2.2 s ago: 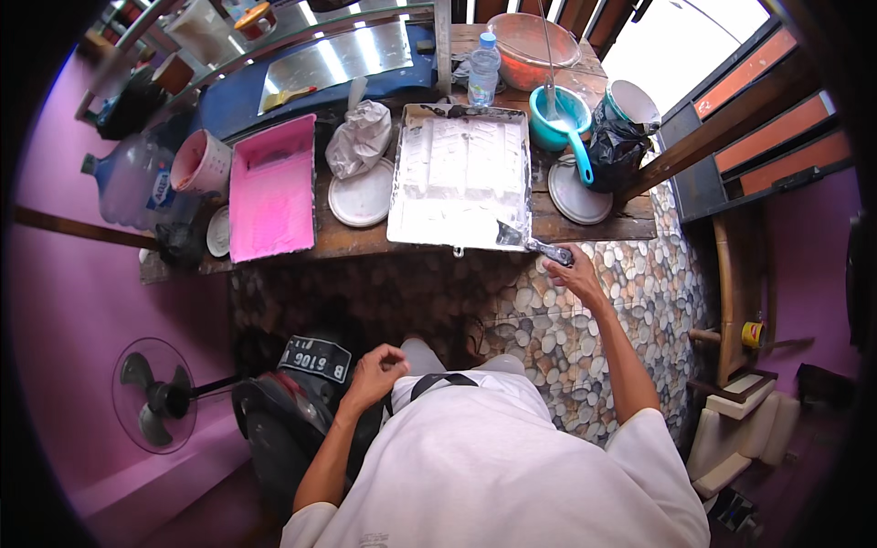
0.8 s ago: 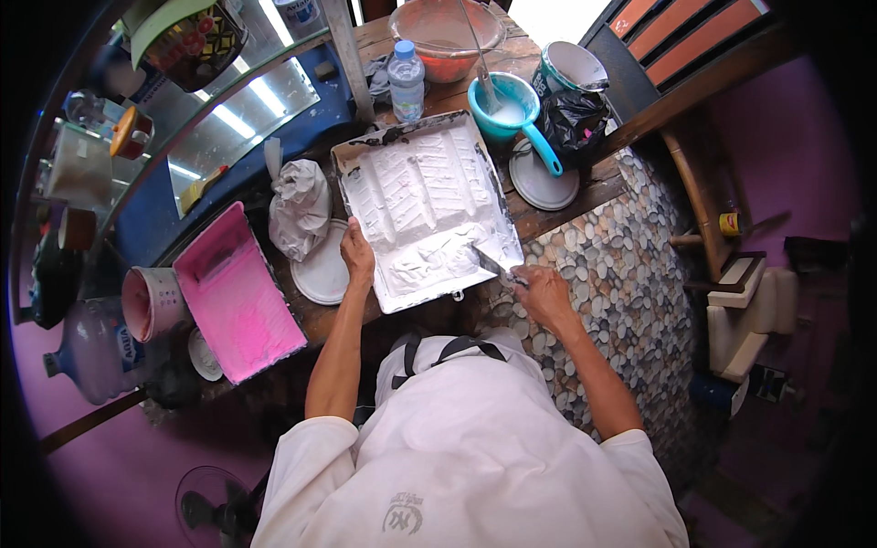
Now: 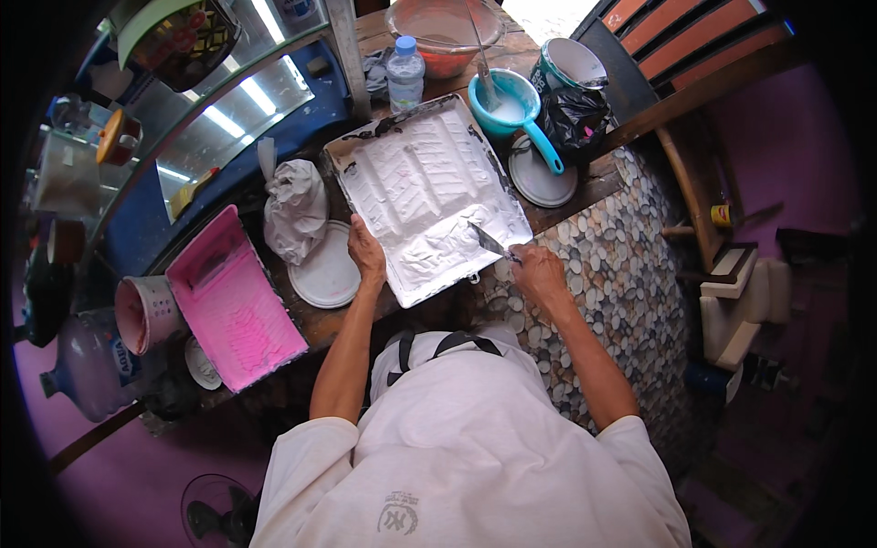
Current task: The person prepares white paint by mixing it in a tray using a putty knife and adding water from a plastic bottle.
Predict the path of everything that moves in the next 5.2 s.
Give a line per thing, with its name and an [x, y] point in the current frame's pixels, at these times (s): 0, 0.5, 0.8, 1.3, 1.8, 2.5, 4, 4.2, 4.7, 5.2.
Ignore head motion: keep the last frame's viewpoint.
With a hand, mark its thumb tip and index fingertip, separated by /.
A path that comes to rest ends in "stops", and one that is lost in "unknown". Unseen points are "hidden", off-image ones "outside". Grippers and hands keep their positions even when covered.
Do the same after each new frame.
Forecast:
paintbrush: [488, 86] [488, 86] [488, 86] [487, 92] [512, 102] [491, 160] [539, 102] [514, 96] [522, 93] [429, 198]
left hand: [353, 217]/[364, 216] [354, 217]/[363, 218] [351, 225]/[353, 228] [338, 279]/[326, 281] [344, 315]/[342, 315] [375, 304]/[370, 298] [404, 305]/[397, 302] stops
right hand: [514, 265]/[517, 254] [530, 200]/[546, 178] [523, 153]/[536, 139] [491, 103]/[501, 100] [505, 90]/[518, 89] [502, 151]/[500, 148] [551, 106]/[550, 102] [521, 90]/[523, 87] [533, 87]/[531, 85] [437, 191]/[436, 186]

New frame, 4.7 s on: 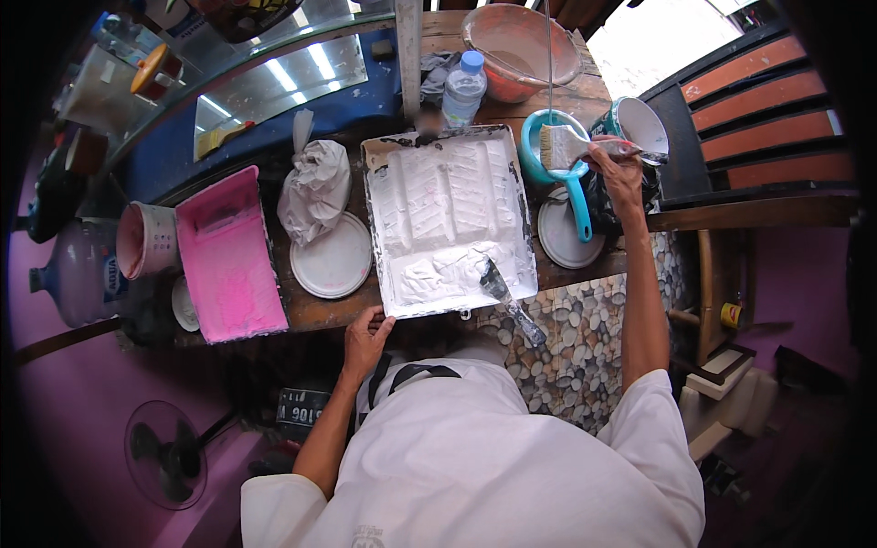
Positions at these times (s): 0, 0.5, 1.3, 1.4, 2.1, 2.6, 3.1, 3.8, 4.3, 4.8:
paintbrush: [578, 147] [449, 223] [439, 230] [451, 229] [558, 142] [560, 185] [510, 223] [567, 188] [564, 143] [515, 179]
right hand: [591, 145]/[590, 141] [459, 220]/[459, 214] [445, 241]/[442, 232] [461, 231]/[460, 223] [555, 145]/[561, 141] [573, 188]/[573, 180] [520, 228]/[518, 218] [577, 191]/[582, 183] [561, 141]/[568, 139] [535, 180]/[533, 169]

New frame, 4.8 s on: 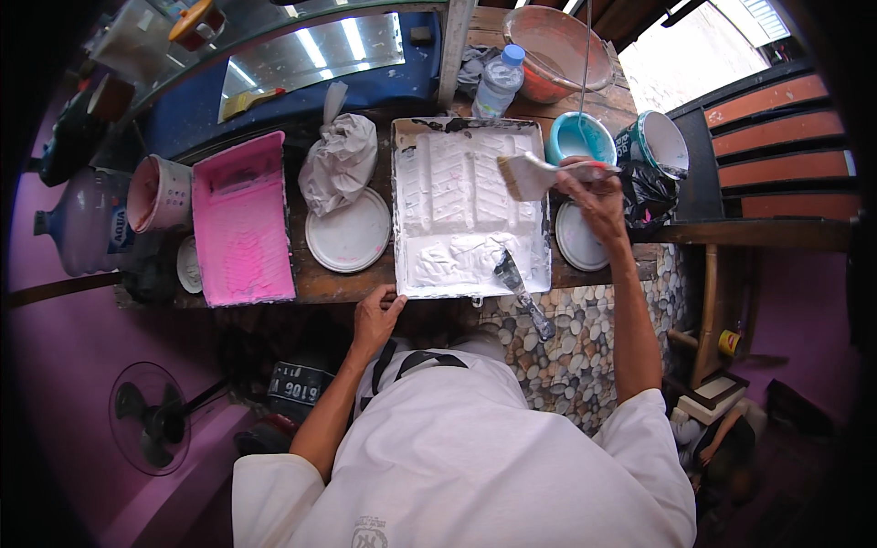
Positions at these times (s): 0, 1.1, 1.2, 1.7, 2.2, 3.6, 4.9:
putty knife: [522, 293] [522, 293] [522, 293] [522, 293] [522, 293] [493, 296] [511, 288]
paintbrush: [541, 174] [490, 218] [504, 209] [528, 206] [588, 153] [575, 162] [575, 162]
left hand: [402, 297]/[397, 291] [406, 296]/[399, 285] [405, 296]/[397, 285] [404, 297]/[397, 286] [403, 283]/[393, 267] [404, 176]/[408, 189] [400, 173]/[395, 184]
right hand: [561, 177]/[560, 167] [503, 221]/[502, 213] [513, 208]/[514, 202] [539, 204]/[542, 198] [588, 156]/[596, 149] [497, 327]/[507, 309] [517, 319]/[528, 298]

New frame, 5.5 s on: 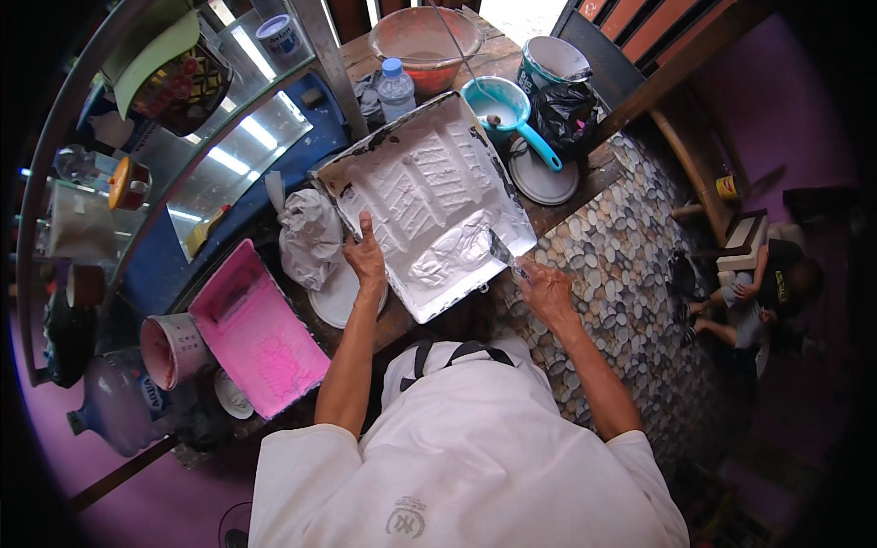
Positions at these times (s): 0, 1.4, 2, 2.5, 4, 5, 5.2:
putty knife: [507, 256] [494, 265] [472, 300] [463, 294] [447, 292] [483, 270] [507, 250]
right hand: [529, 276]/[525, 256] [514, 289]/[513, 268] [484, 314]/[486, 297] [479, 305]/[476, 300] [474, 309]/[467, 297] [507, 285]/[501, 270] [529, 267]/[526, 251]

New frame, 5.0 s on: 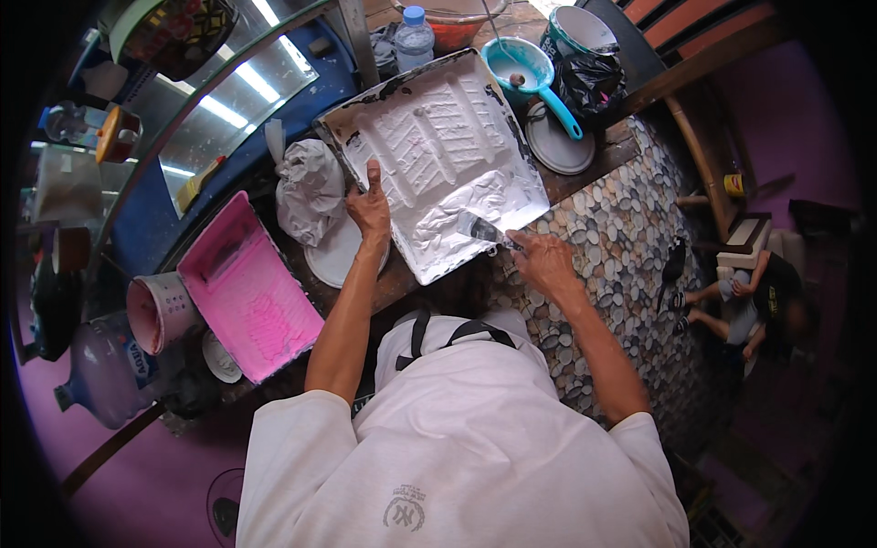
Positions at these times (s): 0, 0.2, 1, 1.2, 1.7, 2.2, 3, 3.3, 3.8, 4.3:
putty knife: [493, 234] [520, 215] [526, 225] [544, 206] [528, 217] [538, 200] [474, 223] [455, 243] [534, 212] [512, 232]
left hand: [376, 165]/[369, 186] [378, 164]/[372, 181] [377, 164]/[372, 190] [374, 165]/[372, 193] [376, 164]/[372, 190] [376, 164]/[372, 188] [375, 165]/[372, 188] [376, 164]/[373, 185] [371, 166]/[373, 192] [363, 170]/[374, 166]
right hand: [517, 252]/[512, 235] [542, 235]/[539, 218] [547, 240]/[543, 223] [554, 230]/[550, 213] [544, 234]/[541, 218] [545, 218]/[544, 211] [497, 245]/[494, 238] [482, 269]/[482, 264] [553, 236]/[552, 221] [522, 253]/[527, 239]

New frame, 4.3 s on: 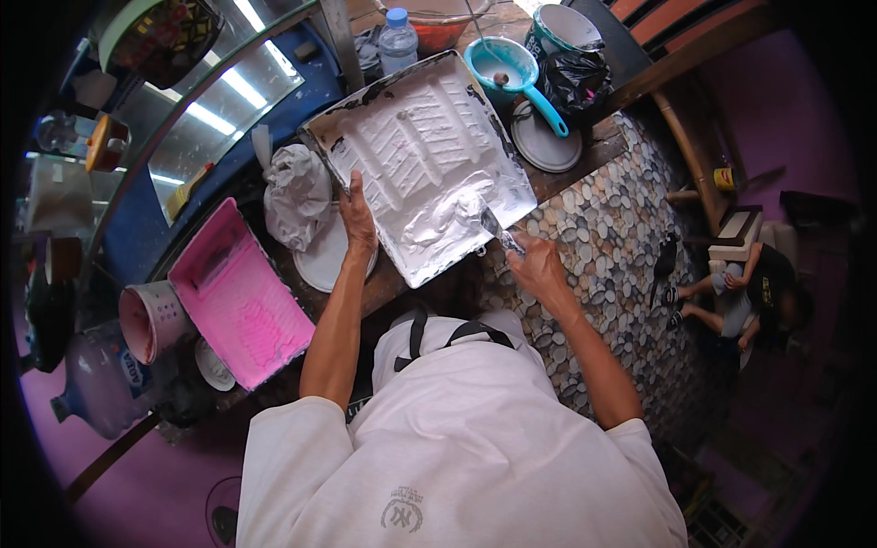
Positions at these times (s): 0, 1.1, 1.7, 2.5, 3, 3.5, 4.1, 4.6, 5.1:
putty knife: [499, 232] [509, 218] [508, 220] [493, 229] [451, 251] [449, 250] [444, 252] [481, 247] [520, 211]
left hand: [349, 174]/[360, 170] [366, 175]/[354, 185] stops
right hand: [510, 252]/[515, 237] [527, 240]/[530, 231] [526, 239]/[530, 234] [509, 250]/[510, 244] [477, 271]/[478, 268] [476, 270]/[476, 268] [470, 272]/[473, 270] [503, 259]/[504, 251] [537, 229]/[537, 219]

